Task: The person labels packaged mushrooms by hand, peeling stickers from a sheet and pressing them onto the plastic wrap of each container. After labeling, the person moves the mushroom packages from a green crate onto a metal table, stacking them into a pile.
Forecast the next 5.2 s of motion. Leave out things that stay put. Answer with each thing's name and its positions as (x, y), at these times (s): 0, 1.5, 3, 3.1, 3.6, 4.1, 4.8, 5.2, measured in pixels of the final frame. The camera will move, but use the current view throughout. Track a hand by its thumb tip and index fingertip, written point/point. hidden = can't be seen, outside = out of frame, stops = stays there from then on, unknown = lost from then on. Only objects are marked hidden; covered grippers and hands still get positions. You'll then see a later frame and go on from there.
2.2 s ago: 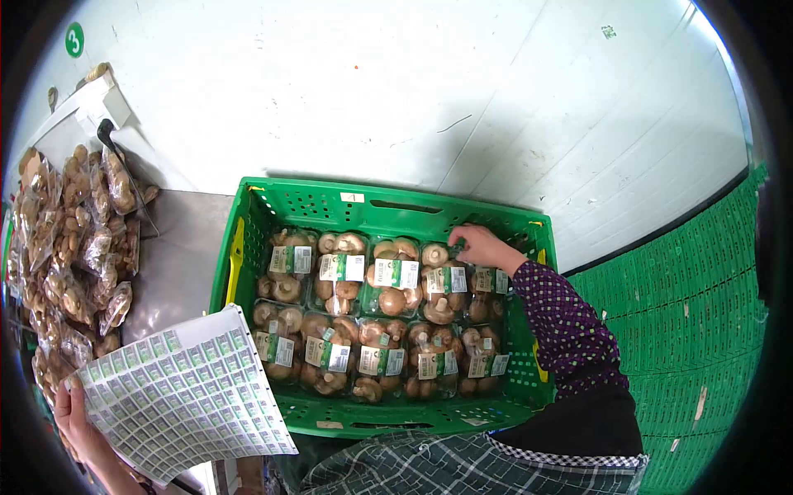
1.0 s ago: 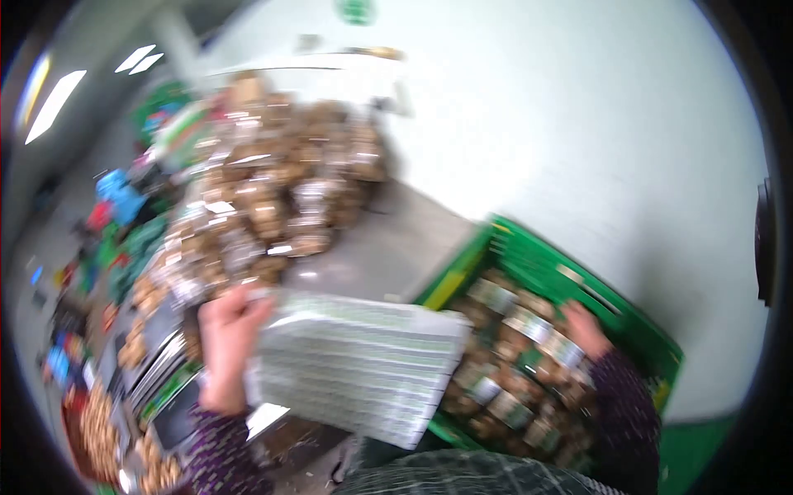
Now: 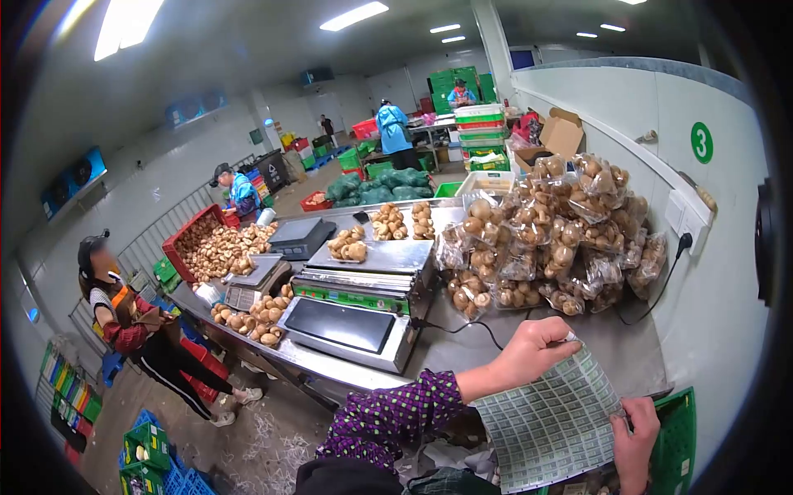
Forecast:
sheet of small green stickers: (548, 418) (558, 403) (594, 338) stops
wrapped mushroom package: hidden hidden (469, 281) (469, 281) (468, 286) (472, 288) (581, 332) (662, 452)
left hand: (576, 346)/(560, 346) (540, 325)/(539, 332) (557, 323)/(548, 320) (531, 305)/(523, 302) (473, 296)/(456, 302) (479, 292)/(476, 300) (566, 359)/(554, 329) (577, 437)/(594, 410)
right hand: (618, 422)/(625, 406) (652, 469)/(660, 469) (537, 350)/(540, 344) (536, 352)/(539, 347) (526, 358)/(528, 355) (526, 357)/(528, 354) (592, 367)/(599, 353) (659, 468)/(659, 466)

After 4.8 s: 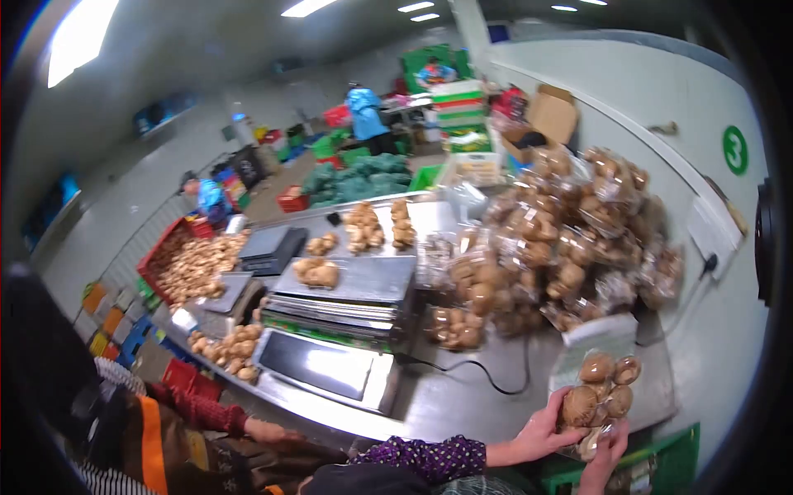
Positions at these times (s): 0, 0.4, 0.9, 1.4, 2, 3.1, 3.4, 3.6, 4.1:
wrapped mushroom package: (597, 398) (672, 483) (647, 472) hidden hidden hidden hidden hidden (653, 468)
wrapped mushroom package: (455, 328) (455, 328) (455, 328) (436, 354) (549, 392) (536, 403) (535, 404) (542, 396) (614, 426)
wrapped mushroom package: hidden hidden hidden (434, 311) (434, 311) (433, 315) (448, 290) (460, 284) (563, 376)
left hand: (577, 428)/(566, 387) (581, 487)/(601, 458) (578, 488)/(589, 465) (432, 390)/(438, 351) (522, 413)/(524, 375) (460, 320)/(450, 305) (449, 305)/(429, 300) (454, 306)/(446, 296) (540, 409)/(540, 393)

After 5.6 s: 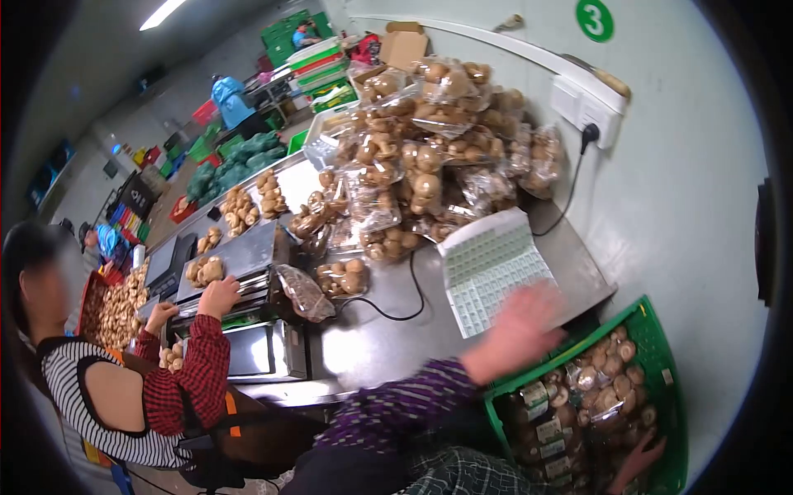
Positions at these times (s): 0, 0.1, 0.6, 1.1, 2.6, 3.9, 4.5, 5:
wrapped mushroom package: (304, 292) (304, 292) (298, 291) (414, 273) (627, 472) hidden hidden hidden
wrapped mushroom package: (342, 277) (342, 277) (342, 277) (338, 275) (643, 414) hidden hidden hidden
left hand: (548, 341)/(553, 300) (444, 293)/(422, 259) (310, 309)/(292, 300) (349, 272)/(333, 265) (633, 430)/(638, 410) (466, 297)/(452, 267) (327, 224)/(304, 195) (318, 214)/(303, 197)
right hand: (649, 429)/(664, 426) (643, 416)/(661, 408) (389, 329)/(396, 302) (424, 281)/(427, 278) (639, 480)/(637, 481) (649, 464)/(659, 464) (395, 272)/(398, 251) (402, 285)/(401, 272)

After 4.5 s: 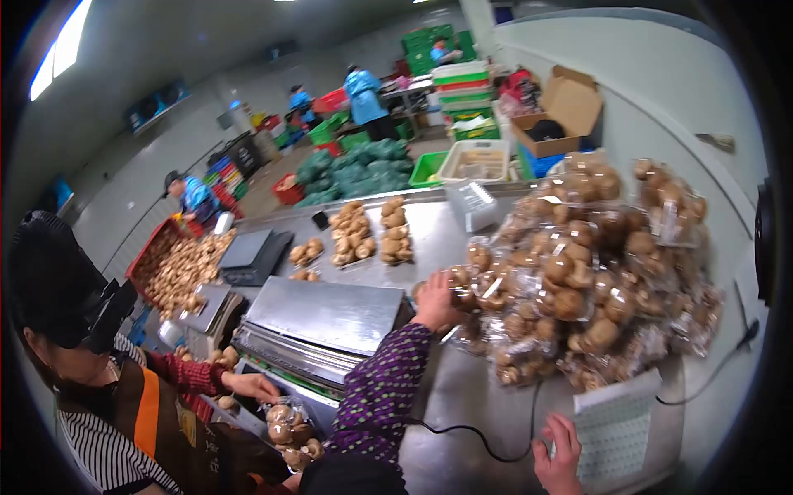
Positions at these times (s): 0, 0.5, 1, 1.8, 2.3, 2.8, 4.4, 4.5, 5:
wrapped mushroom package: (451, 290) (447, 286) (562, 403) (530, 430) (523, 437) hidden hidden hidden hidden
wrapped mushroom package: hidden hidden (438, 308) (456, 299) (450, 331) hidden hidden hidden hidden
wrapped mushroom package: (294, 436) (294, 436) (294, 436) (294, 436) (294, 436) (294, 436) hidden (562, 407) (559, 404)
left hand: (464, 316)/(447, 270) (456, 298)/(446, 272) (548, 427)/(543, 396) (460, 298)/(432, 300) (452, 324)/(422, 326) outside/(630, 489) unknown
right hand: (536, 442)/(551, 420) (530, 446)/(535, 430) (538, 450)/(553, 424) (542, 452)/(537, 439) (534, 463)/(533, 448) unknown

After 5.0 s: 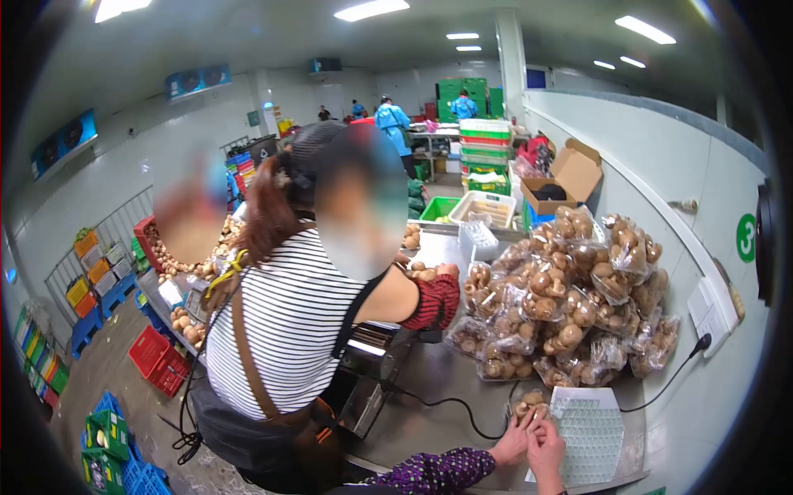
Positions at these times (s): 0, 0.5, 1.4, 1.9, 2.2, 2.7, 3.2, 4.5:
wrapped mushroom package: (530, 410) (542, 399) (584, 394) (541, 419) (564, 409) (524, 435) outside hidden
wrapped mushroom package: (545, 291) (545, 291) (545, 291) (545, 291) (545, 291) (545, 291) (575, 313) hidden
left hand: (533, 447)/(547, 427) (542, 421)/(548, 391) (576, 428)/(584, 410) (531, 404)/(526, 410) (541, 399)/(541, 401) (546, 465)/(549, 451) (552, 341)/(551, 346) unknown
right hand: (530, 435)/(538, 427) (565, 425)/(566, 425) (569, 430)/(582, 417) (567, 423)/(556, 418) (597, 422)/(577, 411) (570, 429)/(554, 423) outside/(587, 488) unknown

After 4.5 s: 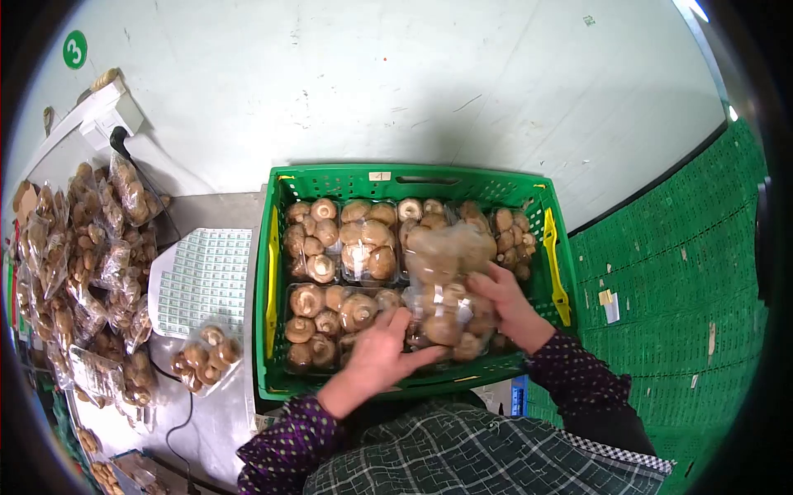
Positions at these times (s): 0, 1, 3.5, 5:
wrapped mushroom package: (206, 359) (157, 362) hidden hidden
strip of white and green labels: hidden hidden (303, 420) (303, 398)
left hand: (426, 351)/(405, 308) (190, 371)/(166, 357) (330, 409)/(325, 411) (309, 421)/(308, 424)
right hand: (470, 280)/(459, 267) (382, 329)/(379, 301) (478, 271)/(470, 244) (300, 345)/(282, 324)

